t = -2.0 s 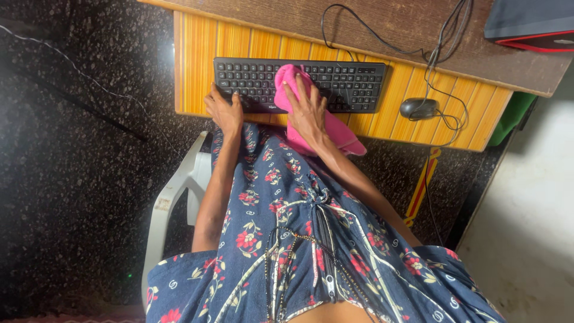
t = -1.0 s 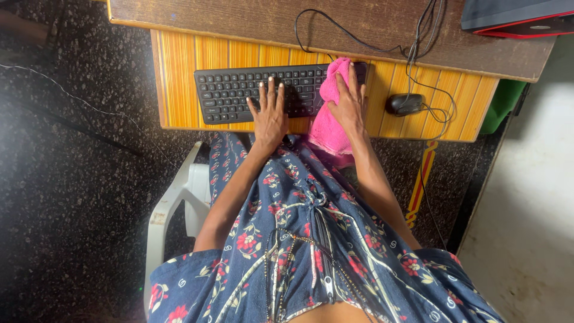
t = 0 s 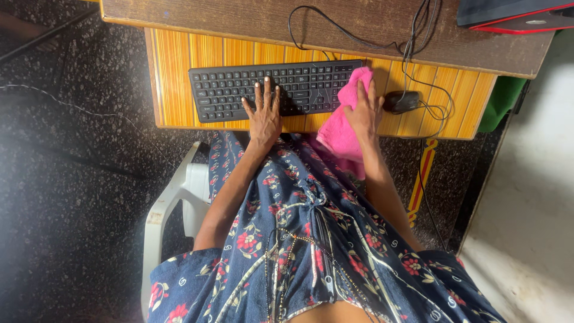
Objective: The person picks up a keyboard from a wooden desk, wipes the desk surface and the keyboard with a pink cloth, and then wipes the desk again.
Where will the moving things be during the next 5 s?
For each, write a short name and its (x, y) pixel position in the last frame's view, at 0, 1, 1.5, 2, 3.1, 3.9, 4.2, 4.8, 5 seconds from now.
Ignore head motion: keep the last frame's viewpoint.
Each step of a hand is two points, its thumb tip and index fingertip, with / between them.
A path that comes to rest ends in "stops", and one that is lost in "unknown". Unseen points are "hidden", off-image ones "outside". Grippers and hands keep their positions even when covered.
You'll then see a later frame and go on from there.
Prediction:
black keyboard: (278, 91) (274, 85) (273, 83) (283, 88) (292, 93) (289, 92) (292, 91) (286, 93) (284, 93)
pink cloth: (345, 118) (329, 134) (325, 128) (316, 135) (282, 138) (288, 147) (273, 138) (283, 145) (291, 149)
left hand: (275, 112)/(276, 86) (202, 102)/(182, 88) (192, 87)/(190, 79) (201, 89)/(202, 81) (212, 95)/(218, 90) (210, 95)/(215, 90) (212, 95)/(219, 92) (206, 97)/(210, 93) (204, 98)/(209, 93)
right hand: (346, 109)/(360, 84) (317, 135)/(319, 105) (314, 122)/(319, 94) (310, 125)/(317, 100) (257, 133)/(250, 109) (267, 148)/(258, 124) (246, 143)/(229, 122) (258, 150)/(242, 129) (276, 151)/(268, 128)

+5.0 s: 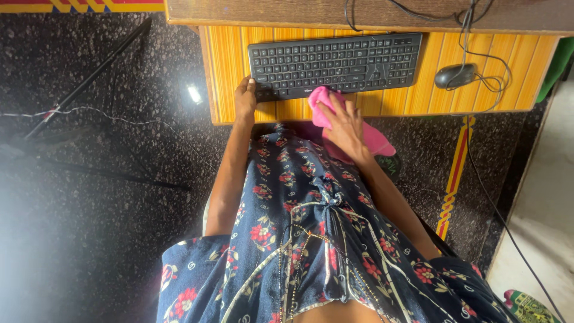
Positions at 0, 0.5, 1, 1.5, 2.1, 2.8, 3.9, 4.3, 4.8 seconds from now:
black keyboard: (335, 66) (339, 67) (338, 59) (343, 58) (342, 59) (344, 58) (342, 57) (342, 58) (341, 62)
pink cloth: (345, 127) (386, 130) (407, 127) (387, 103) (387, 104) (401, 87) (400, 83) (387, 81) (379, 81)
left hand: (252, 79)/(256, 74) (256, 80)/(261, 75) (258, 75)/(260, 68) (262, 71)/(261, 65) (262, 73)/(262, 66) (263, 71)/(260, 65) (261, 72)/(259, 66) (262, 72)/(260, 65) (260, 80)/(261, 71)
right hand: (329, 130)/(319, 106) (374, 127)/(376, 102) (411, 103)/(424, 80) (382, 89)/(395, 60) (381, 87)/(397, 58) (398, 71)/(417, 41) (401, 62)/(421, 30) (381, 65)/(394, 31) (361, 74)/(358, 40)

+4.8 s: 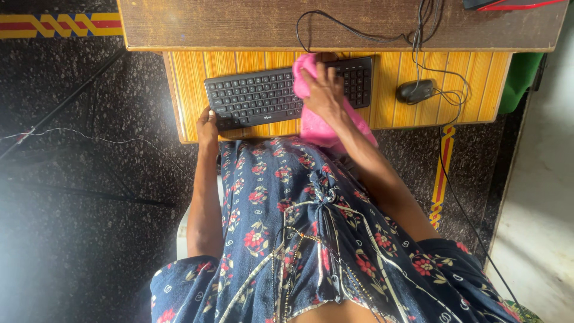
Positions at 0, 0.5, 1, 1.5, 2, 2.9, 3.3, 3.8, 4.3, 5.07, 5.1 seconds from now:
black keyboard: (291, 92) (290, 92) (288, 92) (288, 92) (289, 93) (294, 97) (305, 95) (313, 89) (315, 89) (309, 89) (309, 89)
pink cloth: (325, 108) (356, 105) (346, 107) (353, 109) (353, 107) (338, 133) (317, 131) (288, 128) (274, 121) (273, 115) (274, 116)
left hand: (212, 112)/(214, 103) (212, 111)/(214, 104) (210, 110)/(213, 102) (211, 110)/(213, 103) (212, 111)/(212, 104) (218, 112)/(224, 106) (227, 110)/(231, 103) (233, 104)/(236, 97) (225, 98)/(238, 98) (224, 100)/(230, 96) (224, 100)/(228, 95)
right hand: (307, 102)/(300, 71) (351, 85)/(362, 55) (340, 97)/(347, 66) (348, 93)/(360, 67) (349, 95)/(359, 66) (336, 118)/(352, 96) (310, 124)/(318, 97) (266, 128)/(258, 100) (246, 122)/(231, 97) (259, 108)/(250, 77) (261, 107)/(254, 77)

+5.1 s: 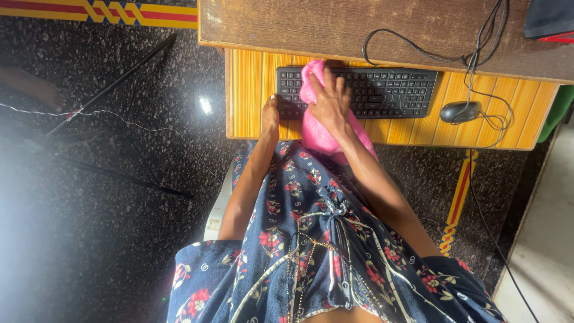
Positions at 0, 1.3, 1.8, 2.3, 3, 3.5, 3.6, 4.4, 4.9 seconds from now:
black keyboard: (354, 92) (355, 95) (356, 93) (368, 84) (390, 53) stops
pink cloth: (326, 117) (335, 120) (352, 124) (371, 121) (367, 51) (352, 24) (350, 23) (446, 12) (449, 5)
left hand: (273, 96)/(275, 91) (287, 95)/(278, 98) (284, 94)/(281, 93) (292, 94)/(284, 82) (299, 11)/outside (307, 2)/outside outside outside outside
right hand: (314, 107)/(312, 76) (321, 127)/(324, 97) (339, 124)/(348, 98) (370, 114)/(386, 89) (362, 50)/(388, 4) (323, 12)/outside (309, 16)/outside outside outside

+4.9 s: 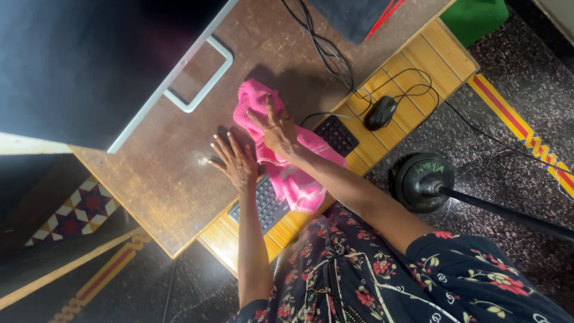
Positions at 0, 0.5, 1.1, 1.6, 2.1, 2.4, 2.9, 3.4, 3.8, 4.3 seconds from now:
black keyboard: (294, 178) (294, 178) (294, 178) (294, 178) (294, 178) (294, 178) (294, 178) (294, 178) (335, 225) (340, 228)
pink cloth: (285, 148) (276, 105) (285, 85) (297, 105) (320, 141) (323, 166) (311, 238) (381, 268) (418, 256) (415, 239)
left hand: (247, 145)/(227, 133) (246, 140)/(227, 130) (237, 139)/(218, 127) (238, 148)/(220, 138) (250, 191)/(233, 180) (251, 219)/(234, 207) (246, 284)/(230, 281) (276, 301)/(265, 295) (294, 285)/(288, 285) (290, 292)/(298, 278)
right hand: (270, 130)/(248, 111) (256, 86)/(245, 57) (274, 57)/(269, 22) (287, 88)/(284, 56) (314, 126)/(310, 97) (316, 156)/(305, 131) (306, 237)/(283, 230) (387, 267)/(375, 243) (422, 240)/(426, 211) (418, 229)/(415, 196)

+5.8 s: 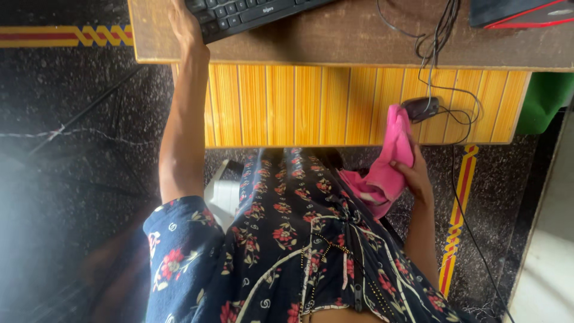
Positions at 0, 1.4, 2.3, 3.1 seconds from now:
black keyboard: (269, 7) (310, 9) (263, 9) (263, 9)
pink cloth: (386, 169) (368, 133) (420, 215) (500, 172)
black wired mouse: (419, 109) (419, 109) (441, 131) (428, 143)
left hand: outside/(187, 1) outside (422, 141)/(440, 120) (440, 154)/(448, 126)
right hand: (393, 165)/(405, 135) (361, 142)/(379, 107) (421, 211)/(424, 180) (509, 179)/(540, 153)

